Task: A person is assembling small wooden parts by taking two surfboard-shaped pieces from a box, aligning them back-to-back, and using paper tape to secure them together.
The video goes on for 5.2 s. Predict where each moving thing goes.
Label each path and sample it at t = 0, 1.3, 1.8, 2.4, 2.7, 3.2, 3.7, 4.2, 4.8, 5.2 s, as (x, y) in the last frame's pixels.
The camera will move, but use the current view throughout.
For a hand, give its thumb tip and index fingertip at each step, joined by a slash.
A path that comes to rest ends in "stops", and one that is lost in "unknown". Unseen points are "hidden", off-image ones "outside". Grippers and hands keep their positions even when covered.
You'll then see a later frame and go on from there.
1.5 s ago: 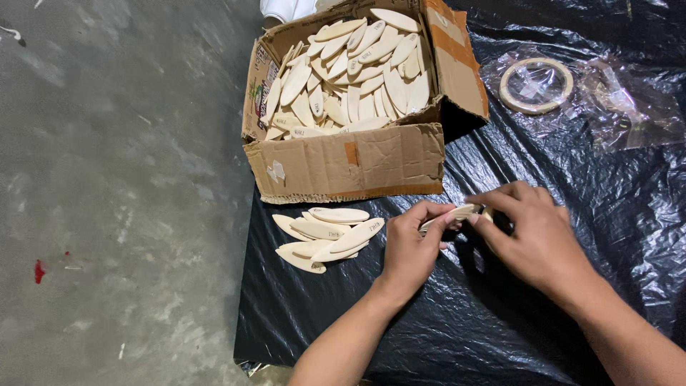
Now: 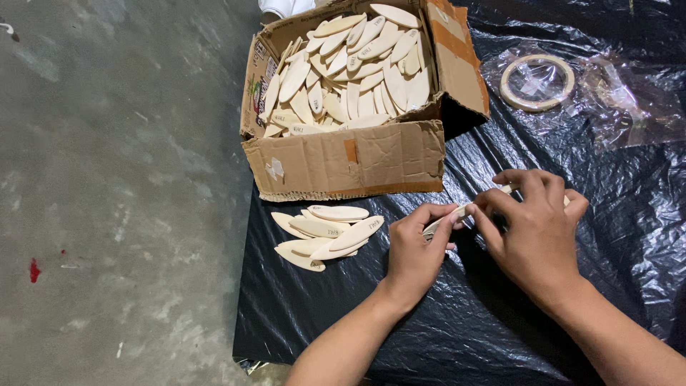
roll of paper tape: (520, 196) (501, 218) (494, 211) (496, 221) (501, 220) (498, 229) (487, 214) (477, 202) (480, 210) (480, 213)
surfboard-shaped wooden piece: (448, 219) (447, 225) (451, 221) (453, 224) (455, 226) (454, 228) (439, 231) (437, 227) (439, 230) (443, 230)
left hand: (453, 217)/(458, 210) (450, 224)/(446, 223) (455, 222)/(452, 224) (462, 220)/(459, 226) (460, 225)/(459, 230) (463, 225)/(467, 230) (455, 229)/(456, 239) (449, 228)/(450, 224) (451, 231)/(442, 231) (455, 228)/(444, 229)
right hand: (470, 210)/(480, 210) (462, 237)/(478, 210) (464, 230)/(470, 221) (473, 227)/(478, 221) (473, 226)/(477, 225) (468, 227)/(476, 225) (460, 235)/(461, 228) (467, 237)/(457, 223) (458, 237)/(461, 227) (462, 236)/(465, 232)

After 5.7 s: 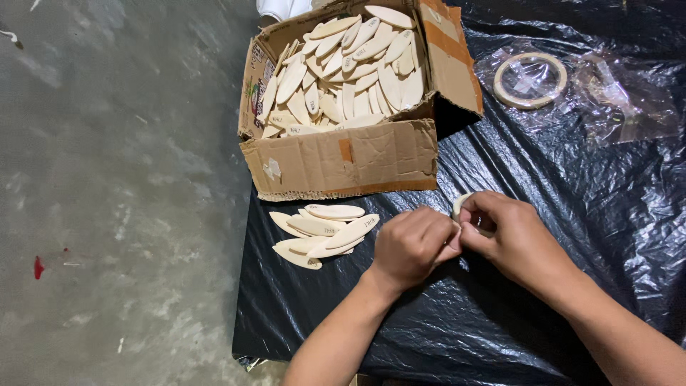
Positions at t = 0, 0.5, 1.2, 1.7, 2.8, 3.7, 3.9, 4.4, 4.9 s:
roll of paper tape: (479, 212) (488, 203) (489, 200) (490, 196) (495, 177) (504, 181) (497, 188) (482, 203) (483, 211)
surfboard-shaped wooden piece: (425, 224) (410, 219) (400, 211) (341, 196) (338, 211) stops
surfboard-shaped wooden piece: hidden hidden hidden hidden (297, 103) (293, 98) (314, 156) (432, 214) (443, 226)
left hand: (459, 226)/(445, 236) (421, 209)/(419, 207) (389, 204)/(396, 192) (335, 215)/(335, 172) (309, 121)/(300, 94) (270, 112)/(276, 109) (295, 132)/(292, 141) (462, 228)/(455, 210) (460, 222)/(454, 222)
right hand: (464, 233)/(464, 230) (456, 225)/(464, 219) (461, 224)/(462, 218) (468, 221)/(464, 213) (475, 201)/(474, 196) (479, 203)/(479, 201) (475, 211)/(477, 206) (473, 233)/(468, 208) (469, 239)/(461, 206)

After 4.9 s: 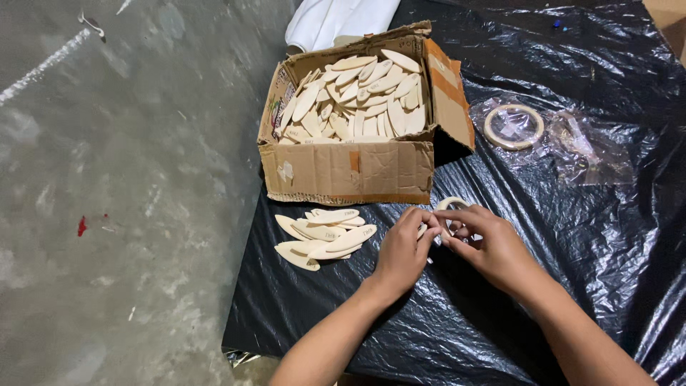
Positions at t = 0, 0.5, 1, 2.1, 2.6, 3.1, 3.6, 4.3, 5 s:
roll of paper tape: (458, 220) (465, 252) (463, 252) (462, 255) (465, 251) (464, 250) (464, 251) (464, 255) (463, 257)
surfboard-shaped wooden piece: (422, 229) (418, 233) (409, 238) (432, 223) stops
left hand: (437, 227)/(433, 227) (436, 225)/(429, 228) (424, 218)/(430, 222) (438, 229)/(431, 219) stops
right hand: (444, 243)/(439, 215) (438, 240)/(448, 225) (440, 232)/(442, 228) (435, 227)/(442, 232) (439, 228)/(444, 231) (441, 227)/(443, 232) stops

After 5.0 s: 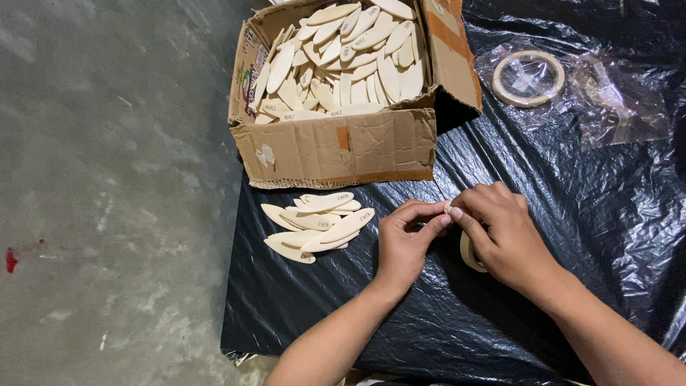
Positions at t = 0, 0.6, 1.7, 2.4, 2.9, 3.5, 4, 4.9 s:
roll of paper tape: (480, 244) (480, 245) (483, 245) (480, 243) (481, 241) (496, 237) hidden hidden
right hand: (452, 211)/(453, 221) (453, 216)/(457, 222) (454, 213)/(462, 225) (455, 217)/(458, 221) (455, 220)/(461, 225) (446, 237)/(455, 222) (456, 219)/(465, 221) (457, 213)/(467, 217)

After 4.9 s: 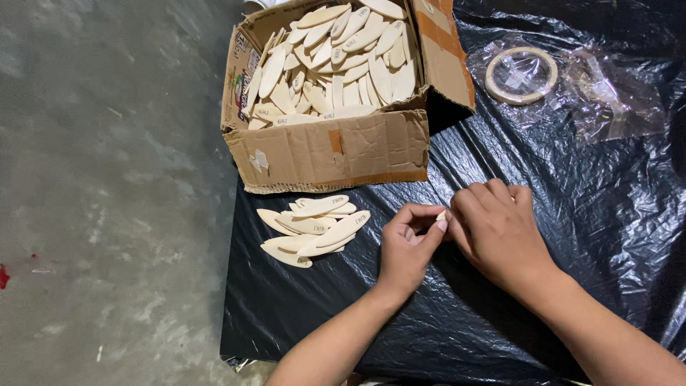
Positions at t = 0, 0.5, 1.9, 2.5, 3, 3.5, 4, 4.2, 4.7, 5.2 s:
roll of paper tape: hidden hidden (499, 222) (496, 222) (493, 224) (502, 221) (503, 204) (501, 206) stops
left hand: (443, 222)/(441, 209) (436, 221)/(433, 216) (431, 220)/(428, 217) (431, 217)/(426, 220) (436, 222)/(424, 220) (436, 222)/(413, 226) (440, 223)/(415, 227) (440, 223)/(415, 226) (442, 225)/(417, 230) (442, 223)/(427, 213)
right hand: (452, 214)/(462, 218) (445, 221)/(456, 220) (452, 221)/(463, 220) (447, 218)/(460, 221) (443, 225)/(452, 222) (451, 239)/(457, 215) (454, 217)/(461, 213) stops

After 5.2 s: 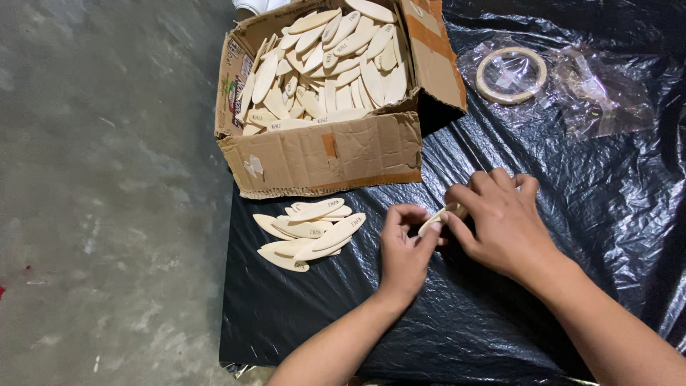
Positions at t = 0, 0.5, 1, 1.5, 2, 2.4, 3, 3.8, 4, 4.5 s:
roll of paper tape: (491, 208) (488, 217) (485, 226) (483, 235) (471, 222) (476, 211) (490, 212) (497, 210) (507, 212) (506, 213)
surfboard-shaped wooden piece: (437, 219) (437, 215) (435, 216) (435, 213) (423, 203) (425, 207) (433, 214) (440, 212) (435, 215) (426, 220)
left hand: (437, 223)/(421, 213) (435, 217)/(432, 210) (435, 218)/(431, 216) (433, 217)/(427, 216) (420, 208)/(412, 211) (423, 210)/(416, 211) (438, 217)/(429, 217) stops
right hand: (447, 220)/(454, 207) (450, 230)/(458, 199) (452, 218)/(463, 214) (454, 215)/(466, 203) (437, 232)/(443, 216) (445, 217)/(449, 217) (448, 209)/(454, 214) (453, 210)/(460, 191) (449, 210)/(450, 198) (442, 217)/(448, 202)

